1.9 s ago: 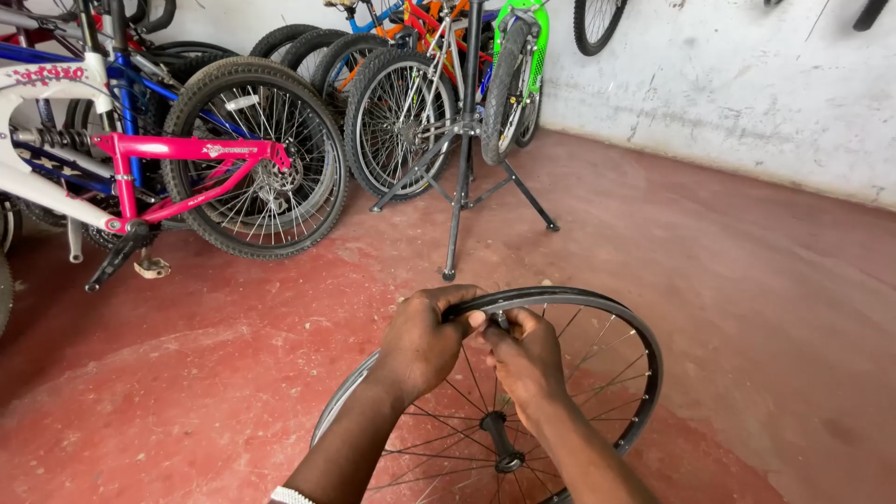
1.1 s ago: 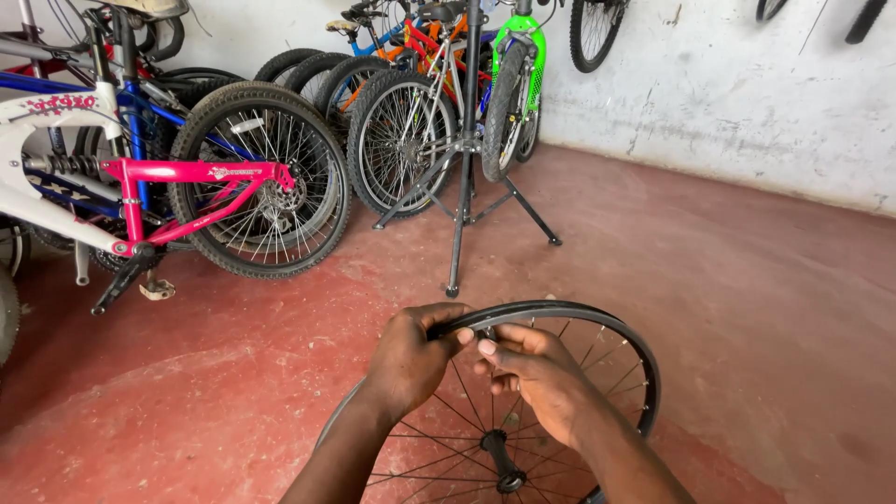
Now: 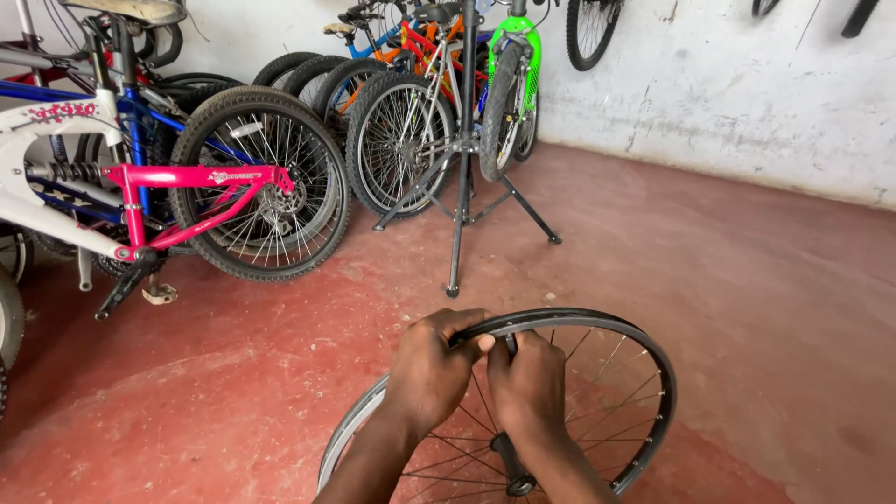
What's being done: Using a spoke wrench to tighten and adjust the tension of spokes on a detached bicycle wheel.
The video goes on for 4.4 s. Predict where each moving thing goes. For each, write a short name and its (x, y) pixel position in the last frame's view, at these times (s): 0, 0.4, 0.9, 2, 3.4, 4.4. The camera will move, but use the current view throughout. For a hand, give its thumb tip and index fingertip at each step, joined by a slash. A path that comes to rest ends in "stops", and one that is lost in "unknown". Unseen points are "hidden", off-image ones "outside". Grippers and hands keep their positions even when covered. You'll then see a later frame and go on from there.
black bicycle wheel without tire: (504, 448) (505, 443) (510, 447) (519, 434) outside outside
round metal spoke wrench: (511, 343) (498, 330) (515, 331) (541, 325) outside (349, 397)
left hand: (479, 349)/(488, 324) (466, 334)/(478, 310) (486, 336)/(477, 330) (509, 335)/(503, 306) (290, 446)/(299, 431) (208, 446)/(229, 417)
right hand: (498, 344)/(502, 355) (484, 343)/(487, 328) (508, 335)/(522, 350) (522, 325)/(553, 328) outside (354, 384)/(358, 390)

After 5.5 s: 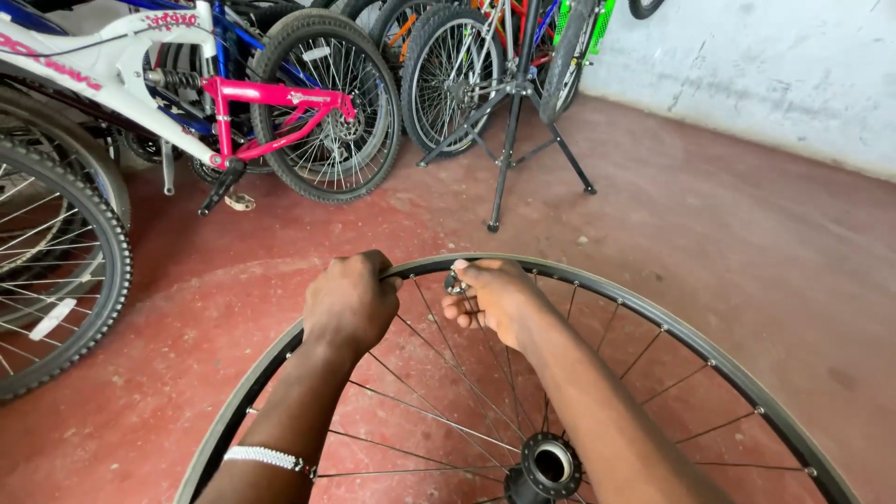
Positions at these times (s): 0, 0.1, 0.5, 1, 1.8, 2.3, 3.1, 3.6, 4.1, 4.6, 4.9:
black bicycle wheel without tire: (532, 441) (533, 442) (534, 444) (529, 438) (523, 427) (522, 423) (524, 429) (524, 429) (526, 431) (523, 429) (522, 425)
right hand: (457, 262)/(455, 274) (461, 264)/(457, 275) (470, 265)/(462, 280) (472, 270)/(462, 282) (467, 262)/(466, 274) (448, 278)/(448, 289) (452, 277)/(460, 275) (446, 297)/(453, 307) (453, 271)/(458, 276) (448, 293)/(453, 319) (446, 295)/(465, 292)

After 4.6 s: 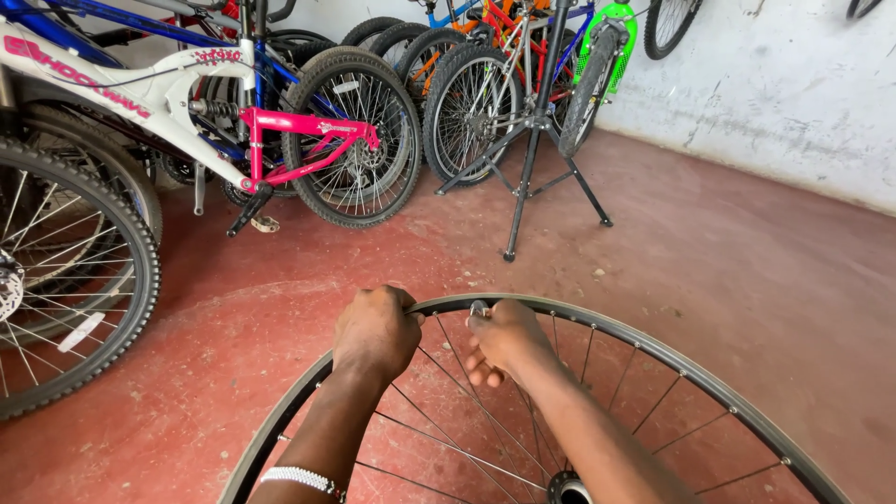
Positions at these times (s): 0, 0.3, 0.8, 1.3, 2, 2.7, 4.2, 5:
right hand: (470, 321)/(474, 346) (469, 323)/(488, 321) (470, 323)/(481, 334) (465, 325)/(488, 309) (470, 317)/(472, 327) (478, 307)/(485, 307) (477, 315)/(490, 308) (471, 333)/(473, 350)

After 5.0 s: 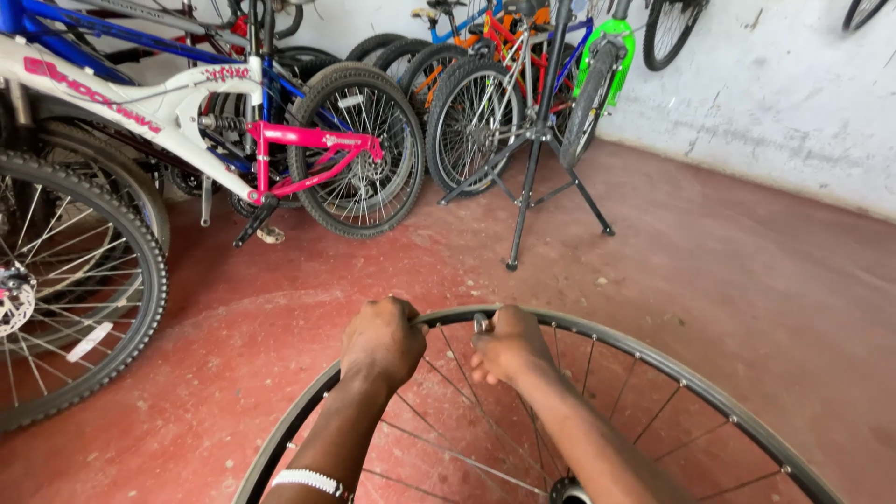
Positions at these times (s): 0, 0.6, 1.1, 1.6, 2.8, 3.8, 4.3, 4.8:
black bicycle wheel without tire: (547, 466) (547, 462) (547, 453) (542, 455) (543, 454) (540, 451) (536, 445) (540, 440)
round metal spoke wrench: (482, 325) (480, 321) (479, 323) (497, 316) (452, 341) (455, 341) (452, 342) (449, 335)
right hand: (473, 342)/(474, 358) (473, 333)/(482, 328) (476, 335)/(477, 319) (493, 314)/(496, 331) (458, 349)/(457, 346) (468, 336)/(462, 344) (462, 347)/(460, 353) (466, 337)/(455, 338)

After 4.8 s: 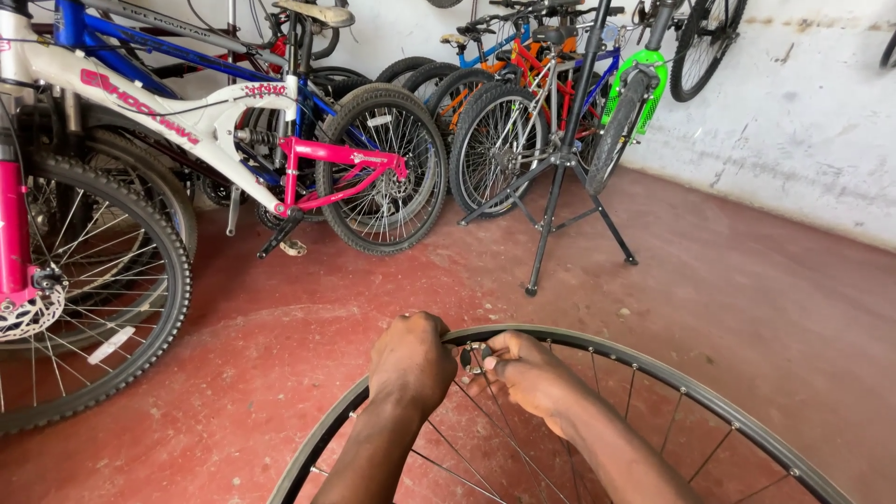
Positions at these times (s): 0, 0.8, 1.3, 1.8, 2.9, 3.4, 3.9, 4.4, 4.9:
black bicycle wheel without tire: (566, 476) (568, 485) (567, 497) (571, 494) (580, 502) (579, 503) outside (579, 501) outside
left hand: (440, 352)/(441, 354) (447, 367)/(443, 360) (471, 356)/(444, 354) (454, 363)/(445, 349) (457, 362)/(439, 348) (471, 352)/(446, 355) (465, 339)/(445, 351) (463, 358)/(444, 345) (464, 344)/(440, 351)
right hand: (490, 362)/(478, 362) (475, 383)/(476, 374) (456, 375)/(478, 393) (467, 388)/(475, 395) (470, 380)/(479, 395) (459, 389)/(471, 412) (480, 387)/(489, 381) (478, 387)/(491, 375) (473, 381)/(486, 371)

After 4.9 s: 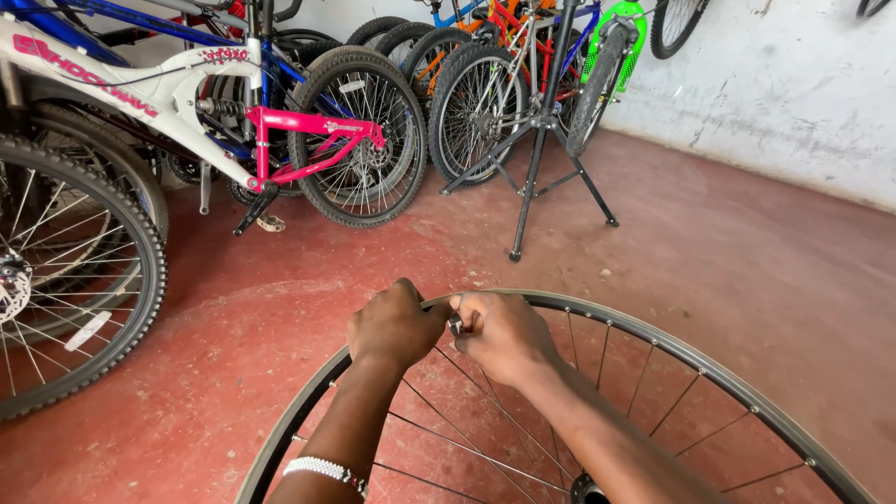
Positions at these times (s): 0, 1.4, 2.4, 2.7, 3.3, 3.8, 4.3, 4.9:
black bicycle wheel without tire: (560, 461) (563, 461) (563, 463) (563, 462) (562, 453) (559, 447) (562, 452) (565, 443)
round metal spoke wrench: (455, 323) (457, 324) (457, 323) (455, 325) (458, 327) (455, 307) (454, 316) (445, 340)
left hand: (442, 308)/(419, 317) (447, 312)/(421, 316) (440, 328)/(406, 308) (431, 310)/(415, 322) (418, 307)/(421, 305) (444, 298)/(451, 296) (418, 283)/(421, 299) (409, 304)/(402, 328)
right hand: (453, 344)/(466, 335) (460, 343)/(458, 323) (460, 347)/(464, 310) (456, 342)/(460, 319) (461, 325)/(461, 313) (460, 298)/(453, 278) (451, 313)/(447, 297) (452, 327)/(441, 338)

